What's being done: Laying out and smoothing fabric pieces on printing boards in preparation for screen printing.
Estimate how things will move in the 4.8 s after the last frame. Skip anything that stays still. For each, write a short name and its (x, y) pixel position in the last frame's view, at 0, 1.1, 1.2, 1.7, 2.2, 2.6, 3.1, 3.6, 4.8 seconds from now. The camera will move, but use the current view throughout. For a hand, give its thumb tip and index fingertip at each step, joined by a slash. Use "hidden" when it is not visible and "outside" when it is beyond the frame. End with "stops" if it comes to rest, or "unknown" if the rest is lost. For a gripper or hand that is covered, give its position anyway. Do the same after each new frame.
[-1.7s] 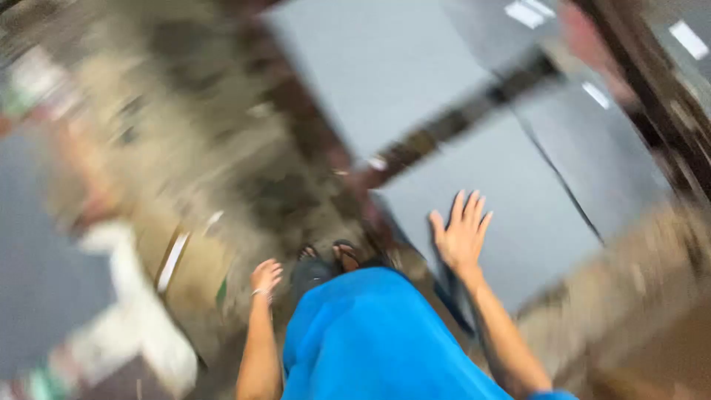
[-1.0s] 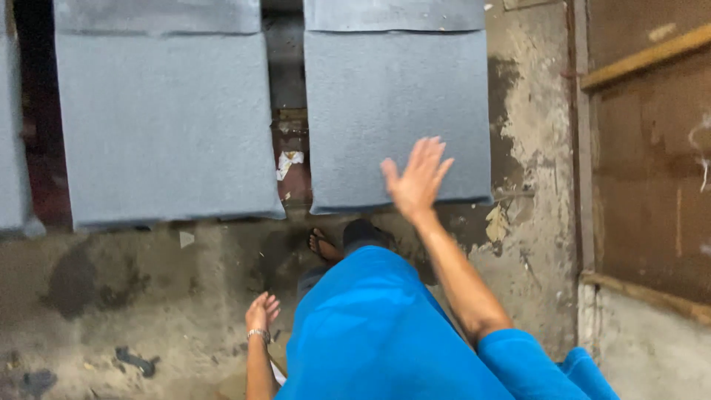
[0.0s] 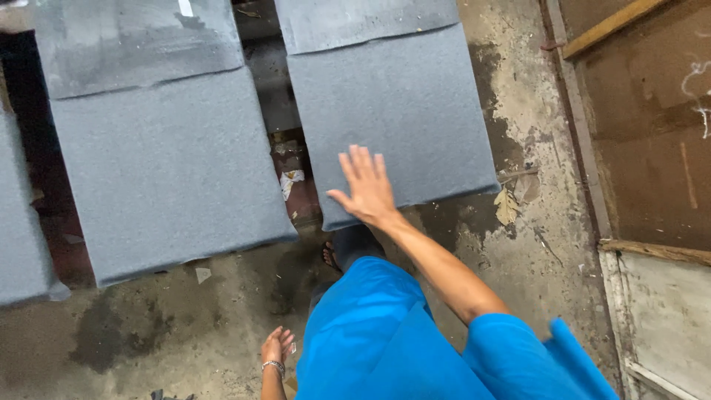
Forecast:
gray fabric piece: (391, 124) (418, 94) (431, 84) (432, 85) (466, 52) (438, 77) (428, 84) (433, 77) outside
left hand: (278, 331)/(283, 327) (314, 187)/(313, 187) (320, 185)/(318, 187) (314, 189)/(318, 198) (312, 173)/(320, 186) (312, 195)/(311, 203) (312, 201)/(316, 205) (308, 144)/(312, 144) (281, 28)/(280, 18)
right hand: (329, 192)/(342, 152) (477, 121)/(478, 121) (489, 131)/(480, 137) (487, 149)/(491, 160) (512, 119)/(513, 139) (502, 141)/(497, 156) (492, 148)/(486, 153) (484, 89)/(466, 108) outside

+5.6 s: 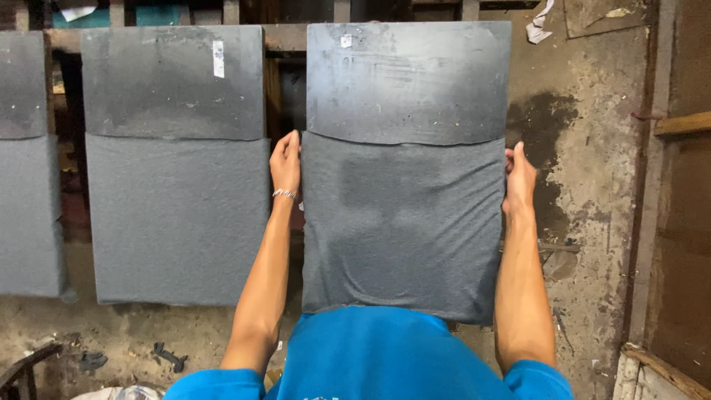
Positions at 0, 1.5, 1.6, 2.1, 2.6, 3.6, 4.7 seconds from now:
gray fabric piece: (402, 226) (389, 220) (389, 220) (389, 215) (396, 217) (396, 217) (394, 227)
left hand: (295, 134)/(296, 134) (294, 232)/(295, 241) (293, 238)/(294, 246) (287, 275)/(289, 286) (340, 315)/(336, 330) (348, 330)/(346, 329) (314, 334)/(317, 320)
right hand: (518, 144)/(502, 152) (499, 250)/(492, 261) (498, 252)/(492, 264) (497, 288)/(492, 308) (437, 318)/(431, 330) (437, 328)/(435, 332) (493, 302)/(483, 312)

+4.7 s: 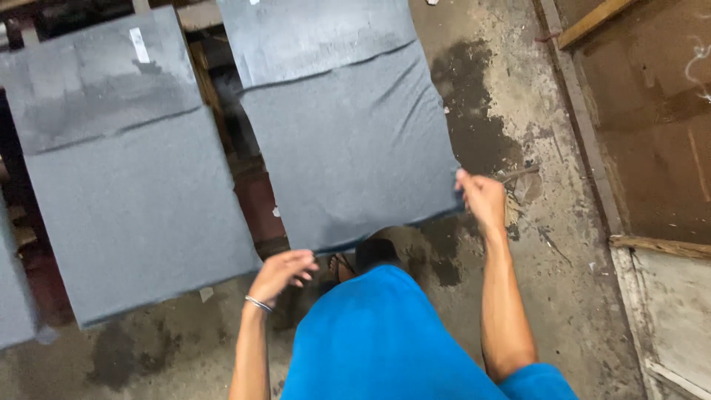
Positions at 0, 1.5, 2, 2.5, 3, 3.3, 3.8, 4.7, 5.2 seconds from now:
left hand: (310, 259)/(311, 253) (241, 80)/(237, 81) (243, 82)/(240, 83) (290, 89)/(269, 70) (320, 78)/(313, 63) (377, 75)/(370, 57) (385, 130)/(382, 133) (384, 135)/(382, 138) (378, 133)/(377, 134)
right hand: (460, 173)/(457, 189) (426, 27)/(428, 28) (429, 32)/(432, 33) (357, 106)/(359, 74) (352, 117)/(362, 82) (365, 124)/(378, 92) (404, 89)/(395, 87) (420, 58)/(436, 29) (418, 48)/(423, 28)

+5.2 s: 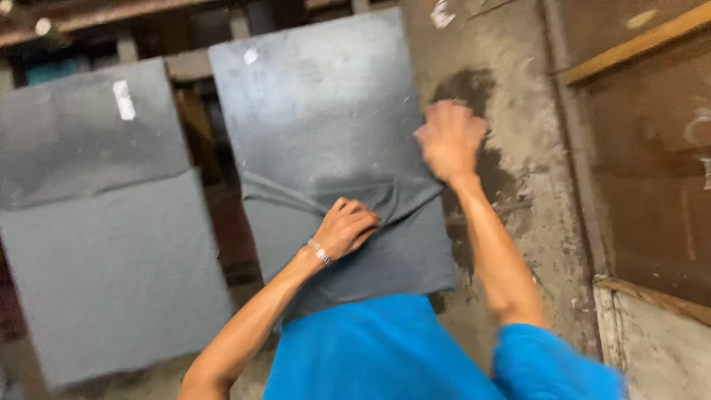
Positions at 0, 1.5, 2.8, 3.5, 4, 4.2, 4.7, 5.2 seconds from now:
gray fabric piece: (353, 242) (359, 239) (353, 226) (353, 223) (356, 222) (353, 221) (350, 220) (355, 216)
left hand: (377, 227)/(376, 228) (263, 196)/(251, 189) (223, 161)/(222, 163) (224, 159)/(225, 161) (235, 159)/(237, 161) (228, 167)/(212, 161) (323, 184)/(310, 161) (311, 172)/(285, 148)
right hand: (424, 131)/(431, 110) (444, 149)/(439, 149) (450, 105)/(455, 107) (451, 106)/(455, 107) (436, 107)/(438, 108) (436, 111)/(444, 104) (355, 182)/(369, 145) (445, 170)/(438, 183)

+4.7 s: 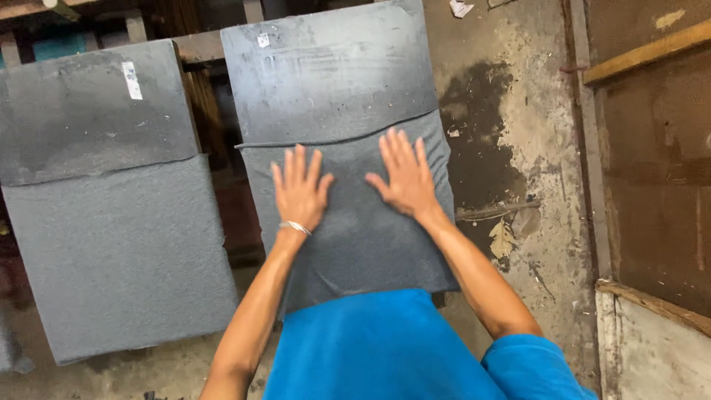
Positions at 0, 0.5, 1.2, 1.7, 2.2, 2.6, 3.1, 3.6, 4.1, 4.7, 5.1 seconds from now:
gray fabric piece: (355, 213) (361, 210) (344, 206) (356, 213) (356, 213) (356, 213) (356, 213) (350, 233) (348, 246) (349, 250) (358, 225)
left hand: (331, 176)/(318, 151) (319, 162)/(294, 137) (420, 209)/(414, 178) (436, 175)/(441, 149) (387, 138)/(377, 107) (207, 336)/(202, 316) (276, 343)/(269, 321) (275, 324)/(270, 319) (267, 335)/(260, 329) (266, 335)/(253, 334) (280, 317)/(268, 307)
right hand: (363, 175)/(379, 138) (455, 168)/(447, 180) (453, 197)/(452, 200) (376, 231)/(401, 207) (342, 250)/(373, 217) (373, 255)/(415, 228) (288, 290)/(311, 265) (303, 328)/(319, 297) (295, 338)/(312, 308) (315, 330)/(311, 312) (302, 334)/(305, 316)

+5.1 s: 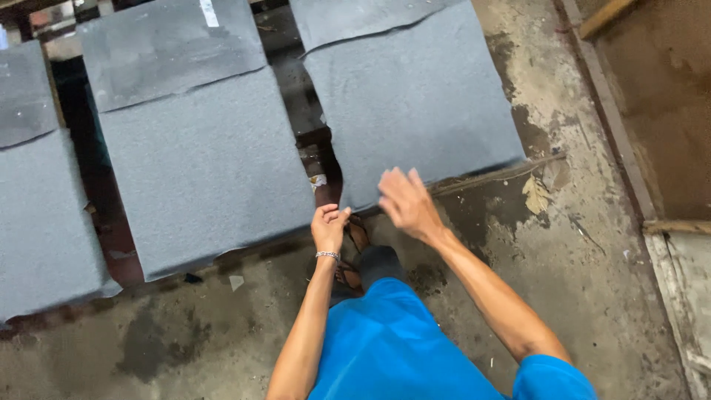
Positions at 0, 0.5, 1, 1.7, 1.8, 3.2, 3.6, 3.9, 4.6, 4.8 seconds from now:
gray fabric piece: (208, 172) (208, 172) (208, 172) (208, 172) (208, 172) (231, 172) (246, 177) (256, 182) (230, 187) (225, 185)
left hand: (349, 210)/(336, 208) (330, 122)/(310, 125) (322, 106)/(310, 107) (357, 71)/(336, 49) (350, 75)/(326, 53) (135, 264)/(141, 259) (117, 187)/(123, 187) (129, 141)/(129, 146) (114, 167)/(106, 166) (132, 225)/(133, 227)
right hand: (379, 202)/(379, 185) (322, 191)/(322, 163) (318, 177)/(325, 145) (394, 191)/(410, 162) (409, 173)/(431, 147) (311, 190)/(319, 204) (310, 135)/(314, 143) (286, 82)/(293, 85) (291, 145)/(299, 142) (303, 180)/(308, 181)

